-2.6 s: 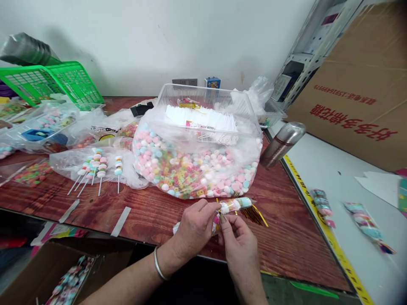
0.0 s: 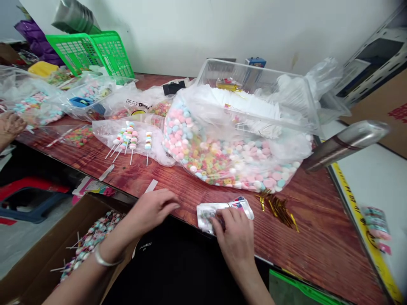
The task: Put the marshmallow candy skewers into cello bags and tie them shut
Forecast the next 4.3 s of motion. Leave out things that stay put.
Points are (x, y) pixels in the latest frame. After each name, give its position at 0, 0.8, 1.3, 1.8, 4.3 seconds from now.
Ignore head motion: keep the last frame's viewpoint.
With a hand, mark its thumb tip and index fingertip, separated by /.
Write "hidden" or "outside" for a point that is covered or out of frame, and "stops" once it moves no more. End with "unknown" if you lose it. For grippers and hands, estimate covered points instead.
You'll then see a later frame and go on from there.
empty printed cello bag: (224, 214) (223, 222) (227, 214) (231, 196) (58, 172)
left hand: (177, 205)/(178, 207) (230, 231)/(240, 227) (229, 209)/(227, 219) (255, 223)/(254, 190) (66, 169)/(67, 175)
right hand: (216, 214)/(218, 215) (230, 231)/(227, 226) (239, 216)/(250, 202) (261, 198)/(260, 194) unknown

